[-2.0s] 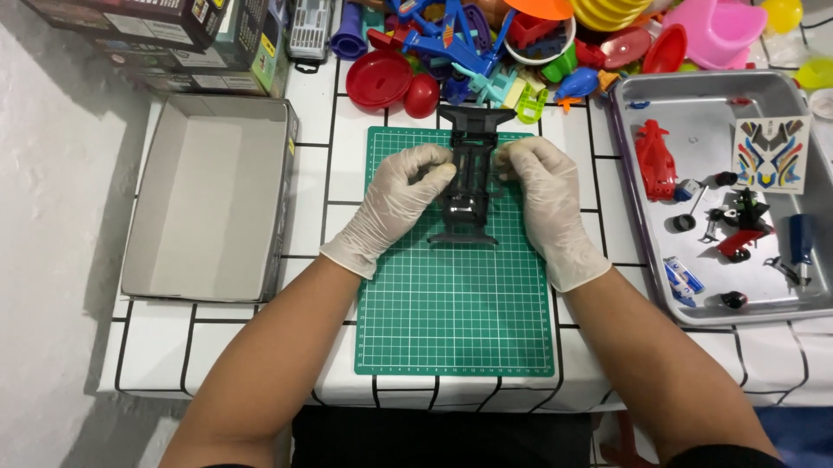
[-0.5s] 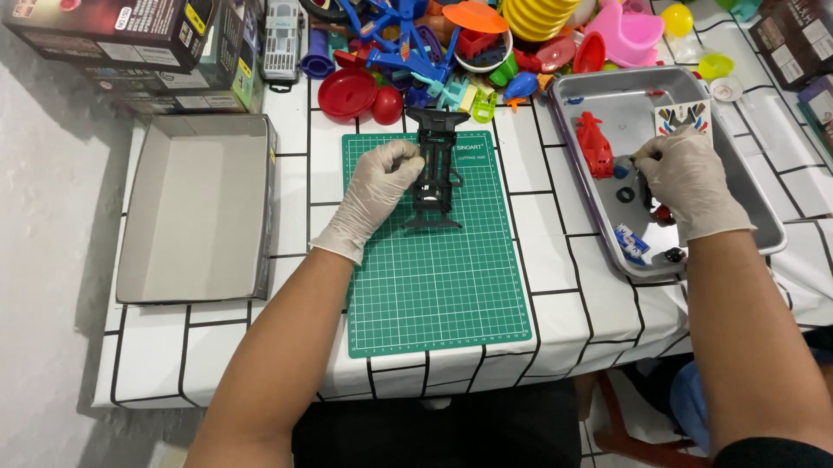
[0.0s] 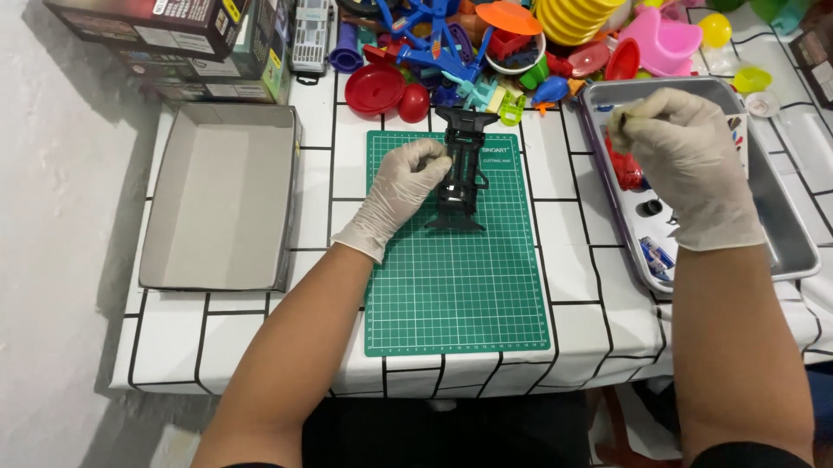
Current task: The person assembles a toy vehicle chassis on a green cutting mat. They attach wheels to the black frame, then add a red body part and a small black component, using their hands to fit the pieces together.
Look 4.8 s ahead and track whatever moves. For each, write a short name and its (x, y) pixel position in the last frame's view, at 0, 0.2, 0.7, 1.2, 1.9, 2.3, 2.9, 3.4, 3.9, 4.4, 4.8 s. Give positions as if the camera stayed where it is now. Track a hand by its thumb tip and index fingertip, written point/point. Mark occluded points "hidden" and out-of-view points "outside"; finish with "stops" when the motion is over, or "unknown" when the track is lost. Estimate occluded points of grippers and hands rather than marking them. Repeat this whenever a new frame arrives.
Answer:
tiny dark chassis fitting: (622, 121) (572, 95) (512, 131) (504, 134) (491, 139) (480, 144) hidden hidden hidden hidden hidden
left hand: (448, 161)/(447, 170) (447, 160)/(445, 168) (454, 159)/(450, 164) (454, 163)/(452, 167) (455, 167)/(456, 175) (459, 168)/(456, 177) (459, 168)/(457, 176) (458, 170)/(458, 175) (460, 173)/(459, 179) (453, 164)/(456, 168) (448, 160)/(452, 166)
right hand: (624, 128)/(631, 124) (573, 108)/(585, 103) (513, 139)/(520, 130) (508, 141)/(511, 131) (493, 135)/(493, 135) (484, 140)/(482, 141) (477, 144)/(476, 132) (483, 141)/(482, 137) (481, 142)/(481, 141) (501, 136)/(494, 123) (501, 139)/(501, 123)

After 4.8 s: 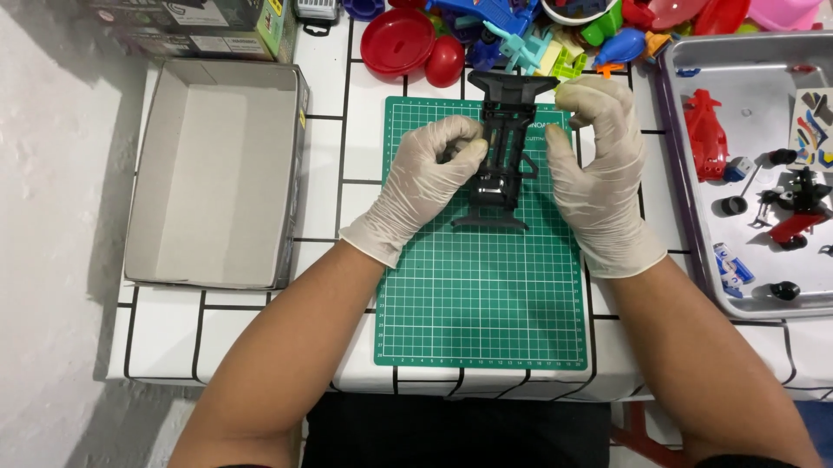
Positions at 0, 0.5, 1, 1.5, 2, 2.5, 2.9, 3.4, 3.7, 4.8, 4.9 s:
black toy car chassis: (501, 151) (506, 158) (507, 176) (500, 194) (490, 207) stops
black toy tire: (733, 205) (733, 205) (733, 205) (733, 205) (733, 205) (733, 205) (733, 205) (733, 205) (743, 202) (787, 187) (796, 163)
black toy wheel hub: (782, 156) (782, 156) (782, 156) (782, 156) (782, 156) (782, 156) (782, 156) (782, 156) (782, 156) outside outside
left hand: (483, 145)/(487, 153) (491, 153)/(487, 168) (493, 165)/(484, 169) (469, 135)/(472, 119) (461, 148)/(463, 144) (460, 149)/(459, 143) (465, 128)/(463, 121) (476, 130)/(453, 105) (496, 130)/(476, 107) (767, 198)/(784, 181) (760, 179)/(792, 154)
right hand: (555, 122)/(558, 102) (558, 118)/(563, 79) (551, 114)/(552, 97) (530, 130)/(529, 115) (520, 150)/(513, 134) (519, 153)/(513, 136) (527, 130)/(541, 132) (549, 132)/(562, 148) (704, 152)/(713, 129) outside outside

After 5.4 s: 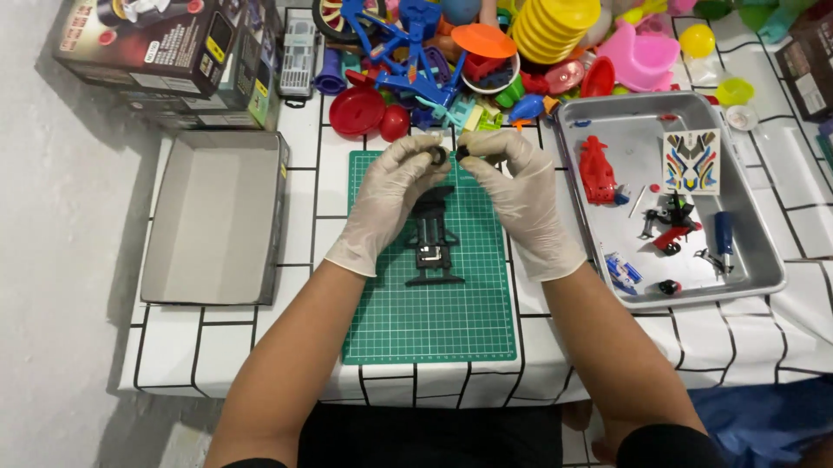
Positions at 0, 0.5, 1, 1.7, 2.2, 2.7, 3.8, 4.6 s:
black toy tire: (437, 156) (439, 173) (435, 169) (446, 176) (448, 177) (450, 177) (449, 175) (474, 173)
black toy wheel hub: (462, 153) (447, 169) (442, 169) (452, 176) (452, 177) (453, 177) (451, 175) (474, 173)
left hand: (434, 155)/(436, 136) (440, 174)/(441, 156) (439, 176)/(438, 155) (445, 185)/(441, 158) (443, 179)/(442, 159) (443, 182)/(444, 166) (443, 177)/(443, 161) (392, 158)/(391, 133)
right hand: (455, 163)/(469, 150) (438, 176)/(447, 169) (437, 178)/(444, 173) (446, 187)/(453, 155) (448, 185)/(453, 160) (445, 184)/(450, 162) (445, 179)/(452, 167) (476, 169)/(471, 158)

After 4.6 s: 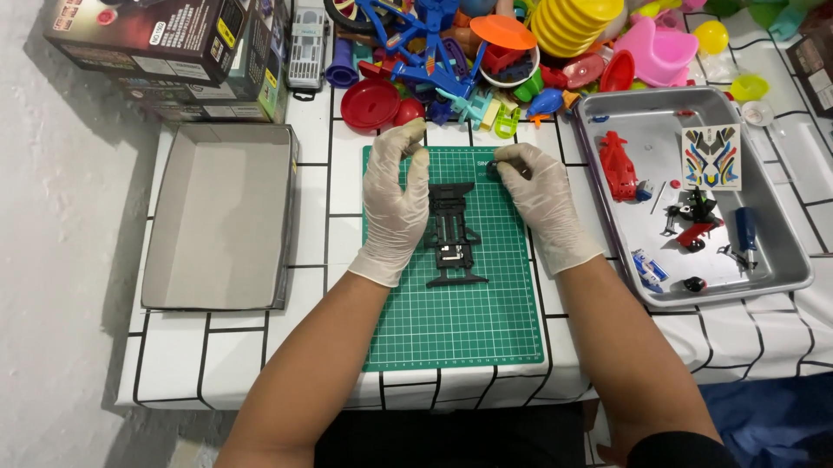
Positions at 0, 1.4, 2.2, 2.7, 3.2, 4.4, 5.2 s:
black toy tire: hidden hidden hidden hidden hidden (521, 164) (477, 187)
black toy wheel hub: hidden hidden hidden hidden hidden (482, 156) (472, 188)
left hand: (424, 151)/(423, 125) (467, 186)/(448, 126) (684, 217)/(685, 197) (712, 204)/(723, 207) (700, 203)/(708, 212) (488, 153)/(482, 136) (471, 190)/(470, 168)
right hand: (498, 166)/(494, 154) (534, 183)/(535, 180) (730, 232)/(722, 210) (719, 228)/(715, 203) (746, 240)/(746, 217) (513, 175)/(524, 144) (474, 197)/(484, 170)

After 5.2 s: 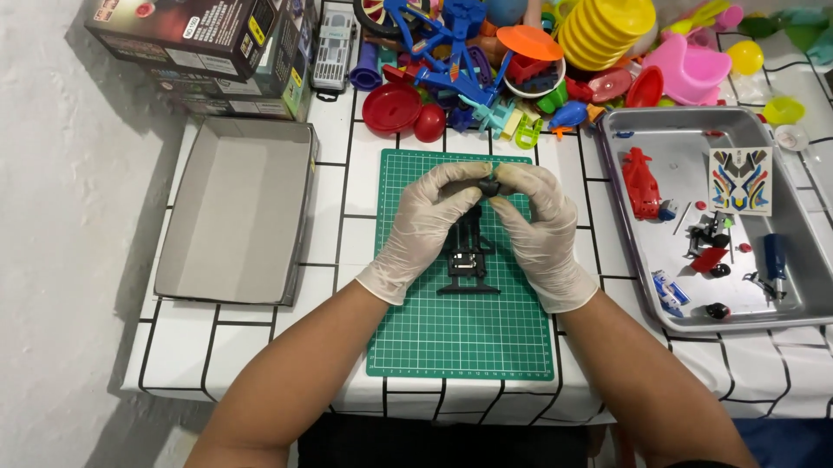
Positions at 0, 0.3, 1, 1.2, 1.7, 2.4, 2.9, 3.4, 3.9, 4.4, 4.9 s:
black toy tire: (491, 187) (491, 188) (492, 186) (488, 185) (487, 184) (489, 188) (479, 180) (490, 188) (507, 175) (527, 172) (523, 173)
black toy wheel hub: (485, 187) (487, 187) (488, 184) (485, 185) (487, 184) (489, 188) (479, 180) (490, 188) (507, 175) (527, 172) (523, 173)
left hand: (485, 189)/(485, 167) (486, 190)/(485, 167) (493, 198)/(487, 171) (487, 193)/(484, 168) (492, 188)/(491, 171) (493, 186)/(491, 173) (478, 179)/(472, 159) (487, 192)/(483, 176) (491, 192)/(482, 162) (432, 157)/(438, 138) (431, 158)/(440, 142)
right hand: (487, 197)/(500, 170) (486, 199)/(500, 173) (487, 197)/(501, 167) (490, 195)/(497, 169) (490, 193)/(493, 175) (491, 191)/(491, 181) (495, 190)/(501, 169) (490, 196)/(494, 183) (507, 181)/(512, 166) (525, 179)/(527, 164) (525, 186)/(526, 160)

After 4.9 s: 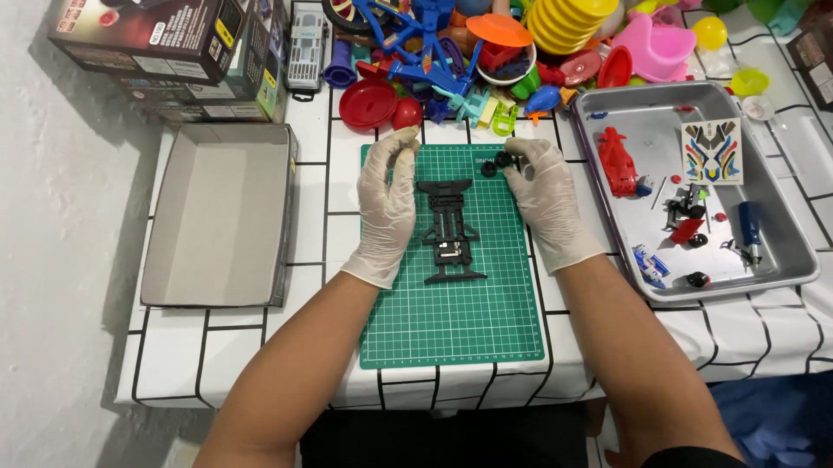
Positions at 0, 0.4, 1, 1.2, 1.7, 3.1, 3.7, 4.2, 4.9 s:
black toy tire: (698, 241) (698, 241) (698, 241) (698, 241) (698, 241) hidden hidden (706, 231) (433, 157)
black toy wheel hub: (696, 212) (696, 212) (696, 212) (696, 212) (696, 212) hidden hidden (742, 195) (462, 151)
red toy car spoiler: (685, 230) (685, 230) (685, 230) (685, 230) (685, 230) hidden hidden (723, 238) (694, 235)
left hand: (408, 149)/(415, 133) (408, 149)/(415, 134) (409, 148)/(420, 136) (410, 149)/(421, 136) (417, 151)/(427, 139) (686, 242)/(693, 244) (689, 223)/(695, 221) (690, 238)/(700, 222) (439, 160)/(434, 135)
right hand: (505, 172)/(504, 147) (511, 157)/(504, 147) (511, 164)/(505, 148) (507, 166)/(499, 150) (507, 161)/(500, 145) (700, 214)/(701, 203) (707, 213)/(706, 204) (746, 201)/(735, 184) (452, 166)/(459, 129)

